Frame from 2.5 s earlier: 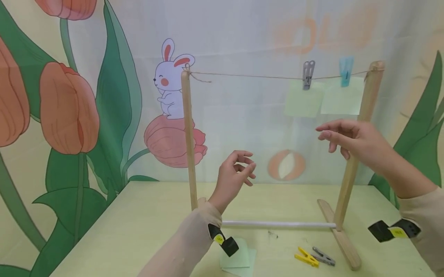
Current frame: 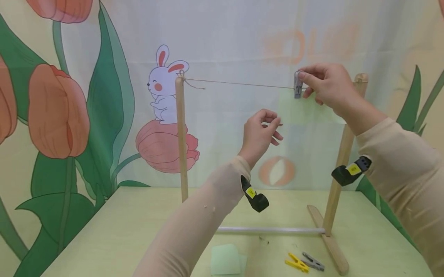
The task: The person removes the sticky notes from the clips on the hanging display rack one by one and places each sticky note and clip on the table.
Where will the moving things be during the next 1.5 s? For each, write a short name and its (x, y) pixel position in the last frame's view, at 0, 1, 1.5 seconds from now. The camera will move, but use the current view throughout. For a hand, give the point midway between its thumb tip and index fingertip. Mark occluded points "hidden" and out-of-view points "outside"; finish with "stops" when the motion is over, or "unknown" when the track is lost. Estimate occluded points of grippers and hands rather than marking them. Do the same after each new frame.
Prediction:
gray clothespin: (298, 85) (299, 75) hidden
right hand: (290, 80) (295, 72) unknown

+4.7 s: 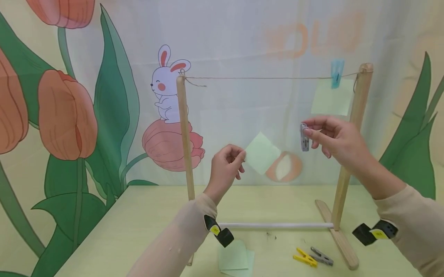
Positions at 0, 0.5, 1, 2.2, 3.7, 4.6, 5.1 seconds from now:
gray clothespin: (305, 137) (304, 151) (306, 164) (305, 199) (312, 226) (323, 235) (322, 237)
light green sticky note: (262, 153) (258, 170) (254, 183) (247, 219) (237, 249) stops
left hand: (244, 153) (242, 162) (239, 174) (234, 204) (228, 228) (225, 232) (225, 233)
right hand: (297, 130) (296, 144) (298, 157) (296, 187) (300, 211) (309, 221) (308, 227)

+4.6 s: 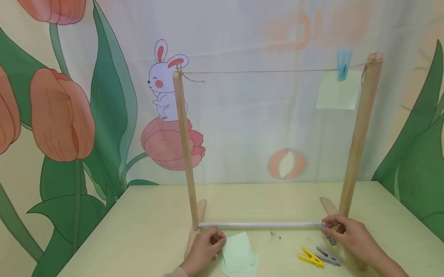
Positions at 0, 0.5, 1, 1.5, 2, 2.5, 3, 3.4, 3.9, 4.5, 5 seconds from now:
gray clothespin: (329, 234) (328, 236) (328, 238) (328, 239) (327, 240) (327, 240) (326, 240) (327, 241) (329, 245) stops
left hand: (227, 232) (227, 234) (227, 234) (226, 234) (226, 234) (226, 233) (226, 232) (226, 232) (225, 232) (225, 221) (228, 214)
right hand: (314, 220) (312, 226) (311, 229) (312, 233) (312, 235) (312, 235) (312, 233) (313, 230) (312, 229) (312, 223) (310, 215)

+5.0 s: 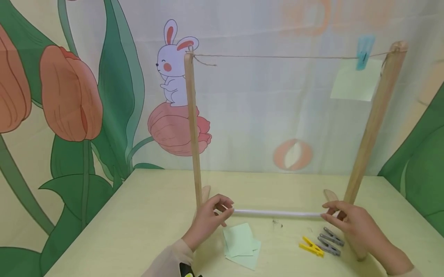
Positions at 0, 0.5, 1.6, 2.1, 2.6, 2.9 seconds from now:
left hand: (233, 201) (242, 190) (270, 164) (285, 149) (298, 138) unknown
right hand: (314, 207) (316, 191) (333, 157) (342, 129) (357, 100) unknown

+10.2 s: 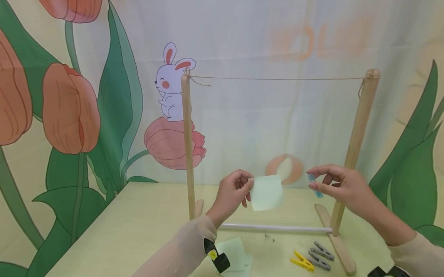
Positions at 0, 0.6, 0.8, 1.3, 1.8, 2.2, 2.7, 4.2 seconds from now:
translucent blue clothespin: (315, 186) (312, 206) (311, 215) (312, 234) (312, 248) (315, 259) (314, 270) (316, 273)
light green sticky note: (266, 192) (255, 212) (252, 217) (246, 228) (242, 241) (237, 252) (232, 260) (229, 258)
left hand: (253, 178) (243, 195) (241, 198) (236, 208) (233, 220) (229, 229) (224, 236) (221, 237)
right hand: (303, 177) (299, 196) (297, 203) (297, 219) (297, 233) (300, 246) (301, 263) (300, 268)

